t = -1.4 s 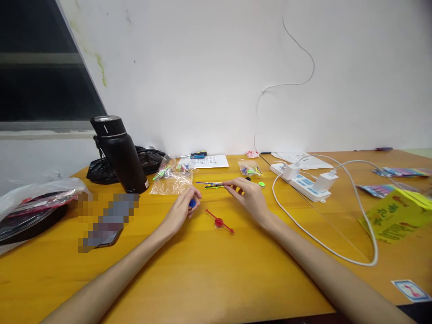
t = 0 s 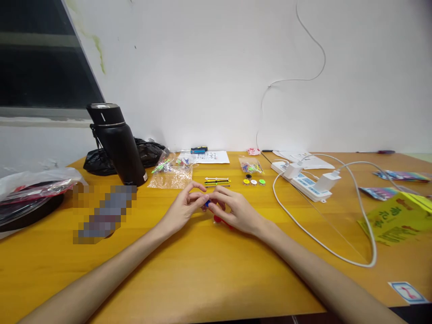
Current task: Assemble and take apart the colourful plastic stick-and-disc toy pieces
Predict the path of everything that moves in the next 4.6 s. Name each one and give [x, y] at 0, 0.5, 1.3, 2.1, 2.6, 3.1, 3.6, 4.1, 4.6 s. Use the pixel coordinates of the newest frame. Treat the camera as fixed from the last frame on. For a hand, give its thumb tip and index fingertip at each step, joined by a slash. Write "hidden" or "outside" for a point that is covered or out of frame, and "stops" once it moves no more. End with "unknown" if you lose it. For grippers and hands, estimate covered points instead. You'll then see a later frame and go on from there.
blue plastic disc: [207, 204] [232, 171] [264, 171] [258, 177] stops
red plastic stick: [221, 221] [221, 221] [221, 221] [221, 221] [225, 212] [221, 187] [220, 188] [217, 201] [218, 204]
red plastic disc: [217, 219] [217, 219] [217, 219] [217, 219] [221, 212] [213, 188] [216, 187] [211, 197] [210, 199]
left hand: [209, 195]/[205, 193] [202, 189]/[205, 193] [201, 190]/[204, 193] [210, 210]/[214, 201] [211, 205]/[211, 209] [203, 191]/[207, 196] [211, 200]/[213, 188] [212, 200]/[215, 196] [211, 204]/[211, 203]
right hand: [211, 206]/[204, 205] [234, 174]/[231, 171] [264, 171]/[261, 167] [259, 177]/[253, 175] [259, 177]/[253, 176] [225, 189]/[217, 185] [216, 190]/[216, 193] [214, 197]/[206, 192] [215, 203]/[206, 198]

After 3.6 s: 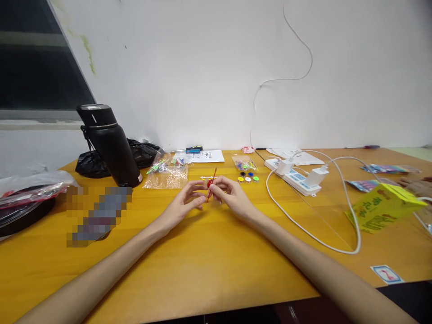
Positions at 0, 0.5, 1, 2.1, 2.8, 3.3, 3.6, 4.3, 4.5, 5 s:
red plastic stick: [211, 184] [207, 197] [207, 200] [204, 200] [203, 199] [204, 192] [205, 196] [203, 186] [204, 184] [219, 160]
red plastic disc: [210, 184] [205, 194] [204, 197] [201, 204] [200, 204] [195, 203] hidden hidden hidden hidden
left hand: [206, 197]/[208, 186] [207, 197]/[210, 194] [205, 201]/[206, 200] [205, 208]/[204, 207] [204, 204]/[203, 208] [201, 197]/[204, 202] [202, 193]/[199, 203] [193, 183]/[196, 191] [193, 183]/[197, 191] [200, 190]/[206, 201]
right hand: [210, 187]/[211, 191] [209, 194]/[201, 190] [209, 200]/[201, 196] [206, 198]/[203, 207] [206, 201]/[204, 208] [209, 191]/[207, 192] [207, 193]/[205, 195] [213, 187]/[214, 186] [214, 186]/[213, 185] [234, 166]/[233, 170]

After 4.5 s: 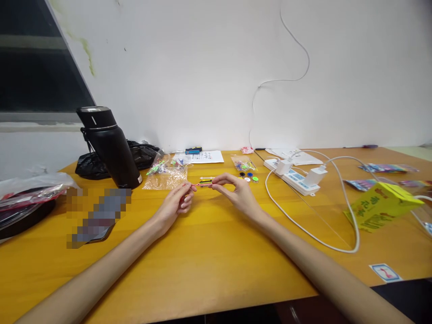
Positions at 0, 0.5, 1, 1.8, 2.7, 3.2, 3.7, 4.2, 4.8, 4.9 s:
red plastic stick: [203, 184] [218, 161] [212, 179] [212, 181] stops
red plastic disc: hidden hidden hidden [198, 194] [224, 175] [237, 169] [246, 186] stops
left hand: [192, 183]/[196, 192] [199, 191]/[205, 201] [206, 200]/[208, 205] [204, 198]/[205, 193] [206, 206]/[209, 193] [206, 207]/[210, 197] [206, 208]/[213, 205] [207, 209]/[214, 209] [193, 202]/[201, 201] [193, 203]/[202, 202]
right hand: [214, 187]/[212, 185] [233, 166]/[232, 170] [224, 182]/[223, 182] [226, 181]/[224, 180] [221, 181]/[221, 174] [232, 174]/[237, 171] [245, 188]/[245, 184] [233, 180]/[236, 183] [215, 199]/[221, 203] [215, 199]/[221, 203]

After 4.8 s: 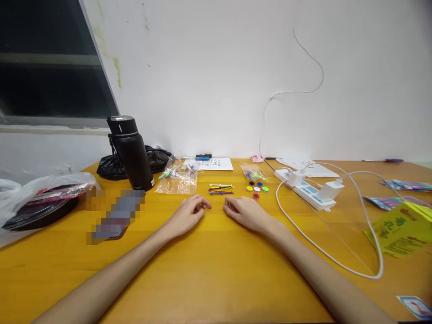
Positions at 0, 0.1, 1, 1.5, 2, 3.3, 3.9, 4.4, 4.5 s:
white plastic disc: [257, 189] [257, 189] [257, 189] [258, 189] [222, 194] [206, 194] [209, 197] stops
white plastic stick: [221, 185] [221, 185] [221, 185] [221, 185] [221, 185] [215, 185] [210, 198] stops
left hand: [202, 209]/[210, 209] [203, 209]/[211, 209] [202, 210]/[211, 210] [203, 210]/[211, 211] [213, 209]/[216, 199] [210, 198]/[205, 196] [212, 204]/[206, 197] stops
right hand: [224, 207]/[230, 212] [224, 207]/[230, 212] [237, 196]/[234, 198] [258, 189]/[255, 189] [226, 196]/[227, 194] [219, 186]/[217, 185] [211, 203]/[210, 201] stops

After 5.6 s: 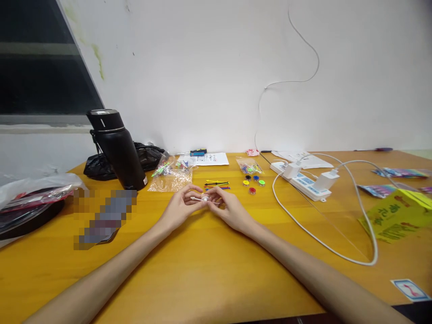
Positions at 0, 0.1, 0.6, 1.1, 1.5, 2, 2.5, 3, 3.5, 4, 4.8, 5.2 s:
red plastic disc: [252, 190] [252, 190] [252, 190] [252, 190] [252, 190] [252, 190] [252, 190] [236, 193] [221, 196] [205, 198] stops
white plastic disc: [205, 197] [205, 197] [202, 191] [202, 195] [170, 203] [163, 203] stops
white plastic stick: [203, 198] [203, 198] [200, 192] [199, 195] [168, 206] [160, 204] stops
left hand: [208, 202]/[202, 193] [208, 202]/[202, 193] [202, 191]/[205, 185] [200, 193]/[201, 191] [173, 203]/[172, 203] [174, 185]/[168, 190] [205, 209]/[198, 219] [206, 207]/[203, 212] [210, 209]/[210, 211] [205, 196]/[204, 201] stops
right hand: [206, 202]/[205, 198] [206, 201]/[205, 196] [203, 208]/[203, 216] [205, 208]/[200, 217] [204, 211]/[201, 219] [204, 212]/[201, 219] [215, 202]/[214, 206] [236, 192]/[234, 193] [209, 205]/[213, 205] [229, 190]/[227, 189] [227, 189]/[226, 191] [227, 189]/[223, 191]

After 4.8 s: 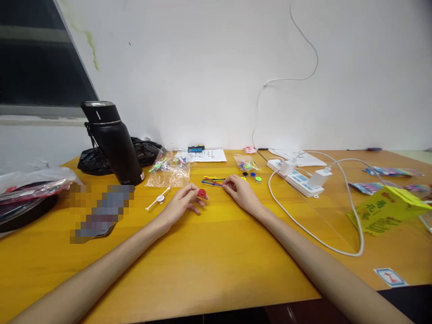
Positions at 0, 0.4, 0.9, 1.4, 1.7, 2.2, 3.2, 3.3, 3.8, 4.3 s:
red plastic stick: [215, 182] [215, 181] [216, 181] [219, 180] [221, 175] [209, 193] [204, 188] [204, 188] [203, 190] [201, 192]
red plastic disc: [202, 193] [203, 194] [203, 195] [206, 201] [207, 200] [205, 193] [201, 188] stops
left hand: [201, 189]/[199, 195] [202, 190]/[200, 197] [204, 191]/[201, 196] [205, 197]/[207, 195] [204, 196]/[208, 195] [204, 196]/[208, 190] [196, 187]/[204, 183] [198, 189]/[204, 184] [203, 193]/[205, 184] [205, 194]/[204, 180]
right hand: [225, 185]/[224, 187] [225, 185]/[221, 186] [229, 184]/[227, 185] [230, 184]/[230, 186] [231, 179]/[231, 181] [216, 187]/[218, 188] [214, 189]/[214, 189] stops

